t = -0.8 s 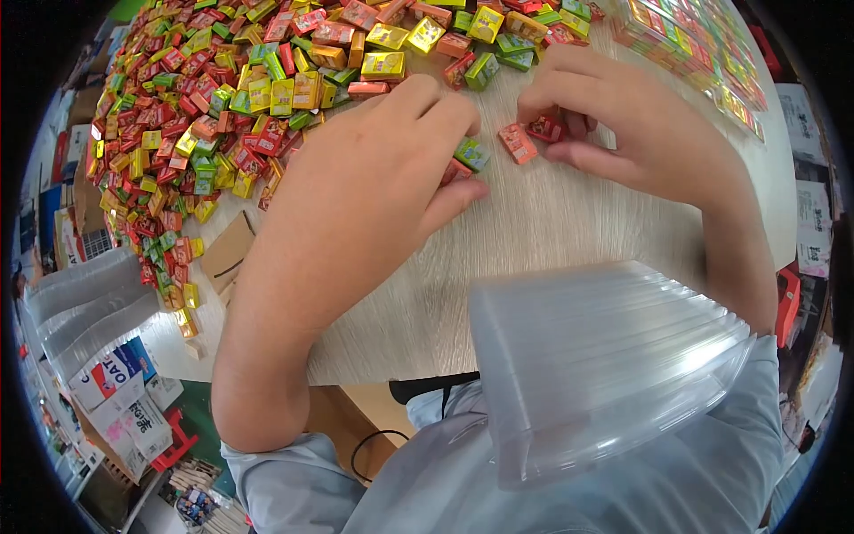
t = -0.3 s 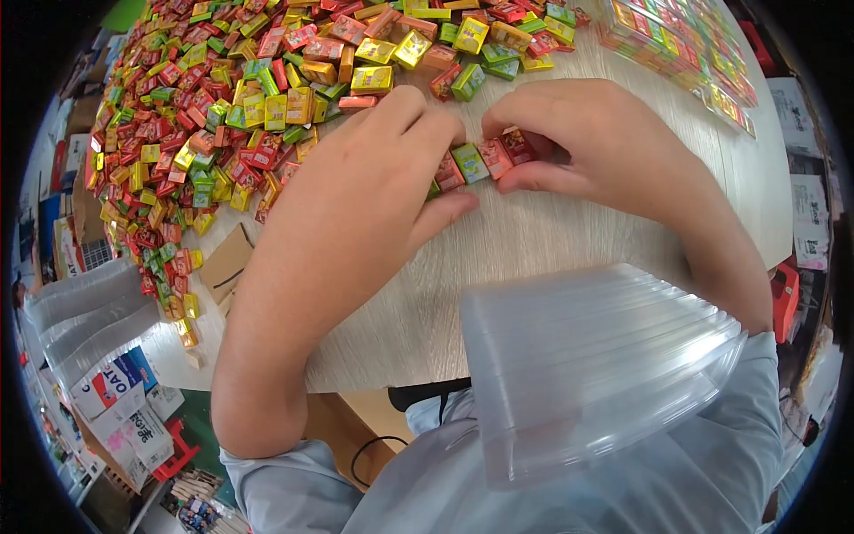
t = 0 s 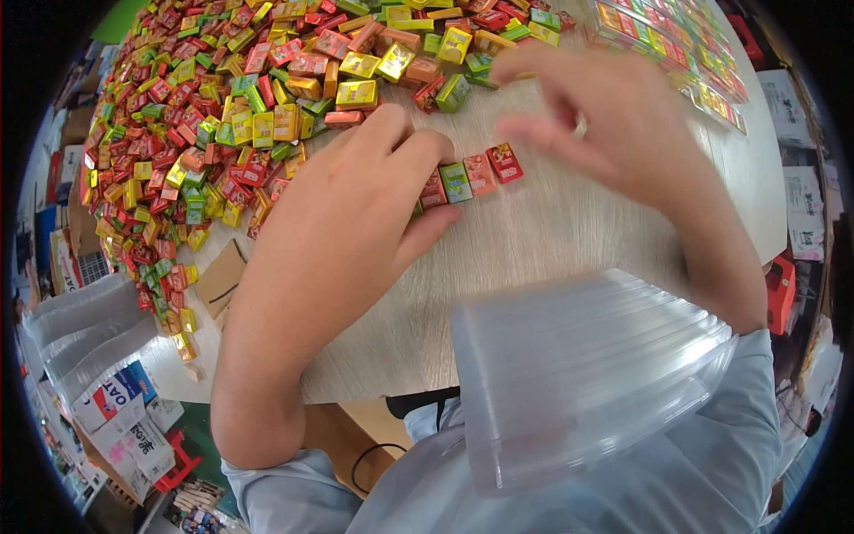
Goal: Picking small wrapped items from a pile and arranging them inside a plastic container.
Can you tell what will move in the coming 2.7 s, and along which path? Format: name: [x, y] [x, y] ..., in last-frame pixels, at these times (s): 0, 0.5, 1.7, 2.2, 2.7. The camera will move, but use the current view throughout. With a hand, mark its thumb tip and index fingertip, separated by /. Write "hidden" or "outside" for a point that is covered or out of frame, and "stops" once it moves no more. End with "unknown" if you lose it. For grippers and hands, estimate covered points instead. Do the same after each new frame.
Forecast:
yellow candy box: hidden hidden [529, 158] [525, 161] [526, 141]
left hand: [444, 212]/[441, 159] [440, 211]/[437, 159] [425, 199]/[436, 147] [441, 198]/[440, 144] [424, 211]/[420, 146]
right hand: [512, 141]/[520, 94] [520, 94]/[544, 79] [509, 184]/[485, 142] [509, 183]/[493, 138] [504, 59]/[511, 43]

